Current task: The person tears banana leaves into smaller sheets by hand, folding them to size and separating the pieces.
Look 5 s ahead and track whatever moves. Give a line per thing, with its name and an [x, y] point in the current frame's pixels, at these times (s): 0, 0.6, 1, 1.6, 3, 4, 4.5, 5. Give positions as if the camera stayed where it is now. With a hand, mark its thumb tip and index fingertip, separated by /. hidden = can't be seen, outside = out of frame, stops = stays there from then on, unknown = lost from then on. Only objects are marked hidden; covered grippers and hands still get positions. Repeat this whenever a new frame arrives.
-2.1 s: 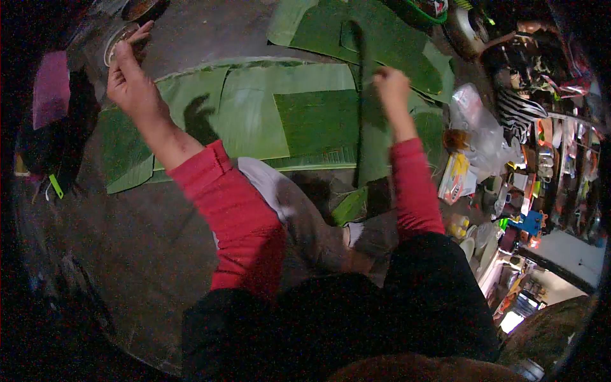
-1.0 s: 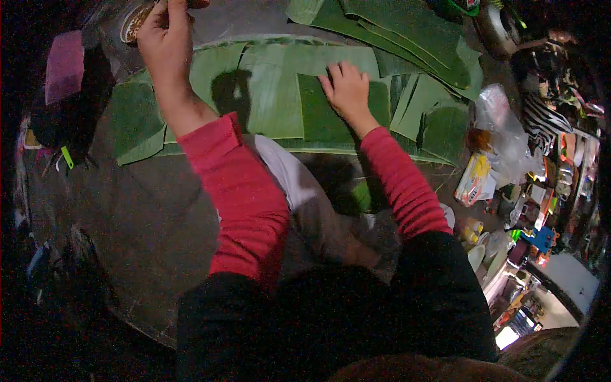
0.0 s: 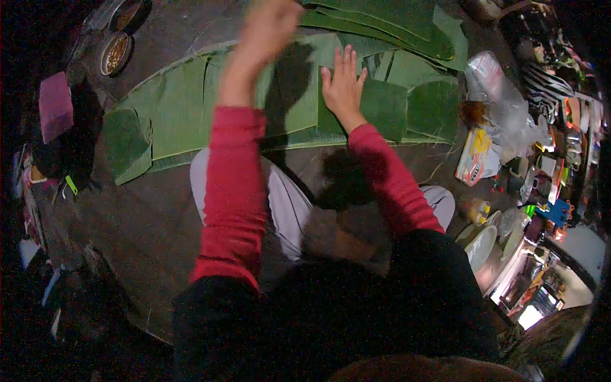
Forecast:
long pale green banana leaf: [272, 91] [272, 91] [272, 91] [272, 91] [272, 91] [313, 88] [249, 115] [233, 124]
dark green rectangular leaf sheet: [363, 107] [366, 109] [365, 113] [365, 111] [374, 28] stops
banana leaf section with rounded end: hidden hidden hidden hidden hidden [410, 109] [358, 86] [378, 89]
left hand: [285, 19]/[278, 8] [310, 63]/[305, 60] [289, 67]/[286, 62] [192, 57]/[176, 68] [324, 65]/[317, 63] [337, 86]/[333, 71] [282, 98]/[278, 94] [299, 93]/[287, 83]
right hand: [326, 69]/[340, 50] [323, 65]/[343, 47] [323, 64]/[342, 47] [332, 65]/[347, 51] [396, 120]/[414, 98] [489, 139]/[487, 139] [362, 124]/[383, 104] [436, 107]/[433, 107]

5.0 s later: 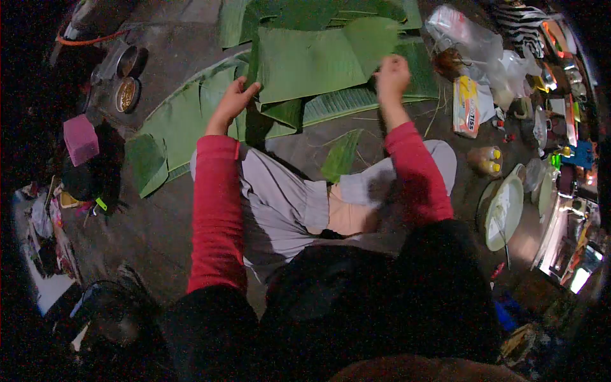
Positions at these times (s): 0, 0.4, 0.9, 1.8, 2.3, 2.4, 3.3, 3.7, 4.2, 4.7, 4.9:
long pale green banana leaf: [205, 105] [206, 107] [204, 106] [200, 104] [195, 100] [195, 99] [228, 76] [230, 56] [232, 49] [192, 86] [190, 98]
banana leaf section with rounded end: [325, 59] [344, 73] [349, 74] [358, 79] [342, 91] [342, 91] [387, 75] [388, 80] [394, 85] [396, 85] [396, 79]
wide pale green leaf sheet: hidden hidden hidden hidden hidden hidden hidden hidden hidden [137, 46] [94, 63]
left hand: [261, 82]/[255, 80] [266, 83]/[258, 82] [267, 78]/[266, 80] [239, 68]/[246, 65] [231, 65]/[231, 65] [221, 64]/[227, 66] [332, 81]/[339, 70] [303, 58]/[298, 51] [224, 19]/[221, 16] unknown
right hand: [386, 57]/[387, 59] [423, 84]/[427, 86] [295, 89]/[307, 68] [264, 80]/[273, 73] [273, 48]/[287, 48] [279, 40]/[293, 41] [339, 46]/[352, 46] [346, 50]/[361, 52] [356, 33]/[370, 37] [367, 46]/[376, 49] [381, 47]/[384, 49]

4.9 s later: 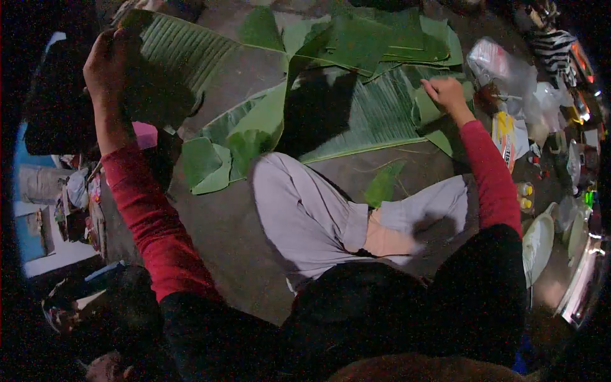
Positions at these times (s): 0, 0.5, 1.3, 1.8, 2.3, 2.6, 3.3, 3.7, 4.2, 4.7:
long pale green banana leaf: [260, 115] [228, 38] [169, 209] outside [315, 211] [378, 153] [397, 125] stops
banana leaf section with rounded end: [439, 115] [444, 112] [445, 98] stops
wide pale green leaf sheet: [172, 67] [85, 109] [77, 130] [72, 145] [213, 86] [280, 87] [271, 100] [274, 98] [287, 92] [348, 45]
narrow pale green leaf strip: hidden hidden hidden hidden [279, 139] [295, 129] [308, 135] [329, 132] [314, 137] [312, 142]
left hand: [119, 34]/[119, 29] [45, 95]/[41, 93] unknown
right hand: [424, 84]/[427, 86] [457, 102]/[465, 110] [276, 115]/[280, 92] [360, 70]/[355, 63] [424, 104]/[437, 100] [395, 107]/[396, 100] [318, 111]/[324, 116] [352, 106]/[354, 107] [327, 94]/[332, 101] [372, 37]/[369, 44]

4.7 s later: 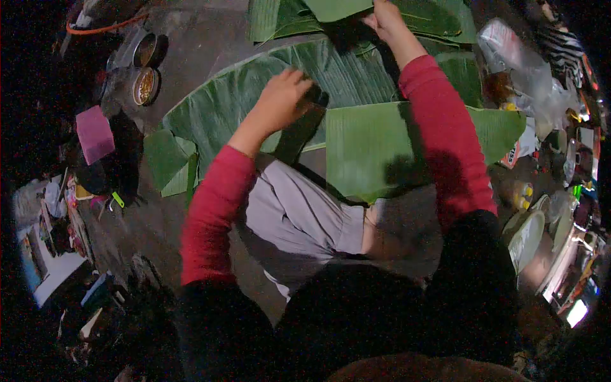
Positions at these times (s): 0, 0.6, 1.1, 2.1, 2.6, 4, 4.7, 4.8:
long pale green banana leaf: [411, 148] [430, 143] [431, 141] [447, 130] [447, 130] [421, 107] [416, 114] [417, 115]
narrow pale green leaf strip: [294, 134] [282, 113] [270, 107] [266, 64] [331, 9] stops
pale green rectangular leaf sheet: hidden hidden hidden hidden hidden [297, 80] [272, 82] [274, 81]
left hand: [303, 104]/[314, 78] [315, 115]/[312, 89] [322, 91]/[313, 65] [295, 50]/[299, 41] [378, 73]/[377, 50] [296, 64]/[285, 65] [302, 71]/[288, 48] [313, 75]/[297, 54]
right hand: outside/[367, 7] [336, 103]/[343, 100] [327, 111]/[336, 109] [370, 72]/[367, 64] [401, 86]/[397, 78] [338, 89]/[345, 65] [327, 89]/[334, 80] [328, 92]/[335, 84]

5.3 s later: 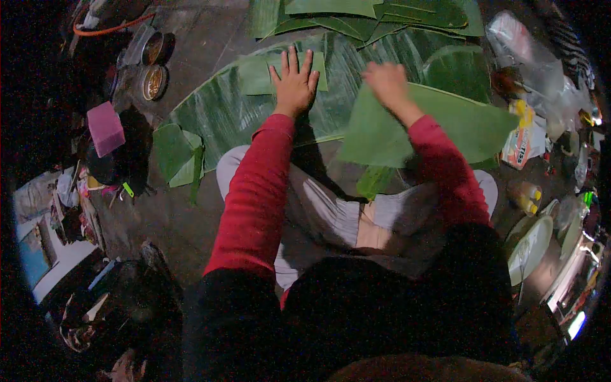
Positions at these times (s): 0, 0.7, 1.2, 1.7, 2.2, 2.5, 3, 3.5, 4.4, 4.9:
long pale green banana leaf: [425, 122] [455, 135] [427, 115] [404, 120] [356, 99] [347, 98] [347, 97] [344, 96] [369, 95] [372, 99]
pale green rectangular leaf sheet: [266, 61] [254, 38] [340, 15] [329, 18] stops
right hand: [365, 77]/[371, 75] [410, 78]/[415, 78] [334, 76]/[331, 70] [432, 86]/[429, 75] [385, 76]/[389, 77] [387, 99]/[393, 94] [374, 109]/[377, 92] [365, 138]/[356, 120] [410, 131]/[408, 119] [344, 103]/[351, 82]

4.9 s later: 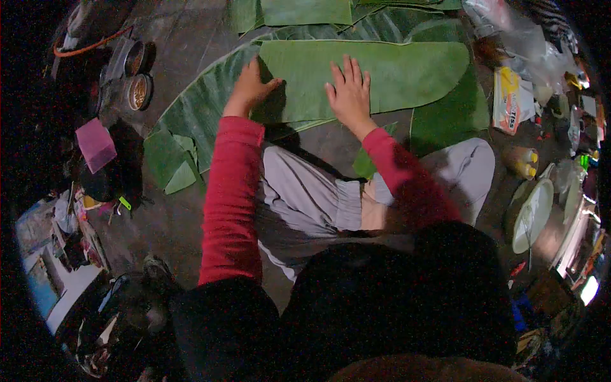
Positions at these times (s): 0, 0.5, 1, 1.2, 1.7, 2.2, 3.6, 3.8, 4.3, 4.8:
long pale green banana leaf: [358, 78] [380, 76] [384, 69] [387, 71] [393, 102] [424, 89] [315, 65] [318, 67] [319, 70] hidden
pale green rectangular leaf sheet: hidden [281, 74] [277, 75] [270, 61] [270, 67] [272, 63] hidden hidden hidden hidden
left hand: [280, 80]/[260, 55] [266, 74]/[248, 80] [254, 70]/[247, 72] [248, 66]/[241, 58] [310, 56]/[294, 36] [312, 61]/[300, 37] [349, 57]/[347, 34] [350, 46]/[349, 25] [349, 44]/[352, 25] unknown
right hand: [331, 86]/[336, 64] [322, 73]/[331, 51] [324, 62]/[328, 45] [322, 53]/[324, 41] [331, 66]/[335, 64] [403, 35]/[406, 32] [348, 19]/[347, 16] [356, 10]/[352, 7] [363, 27]/[357, 21] [405, 110]/[399, 102]

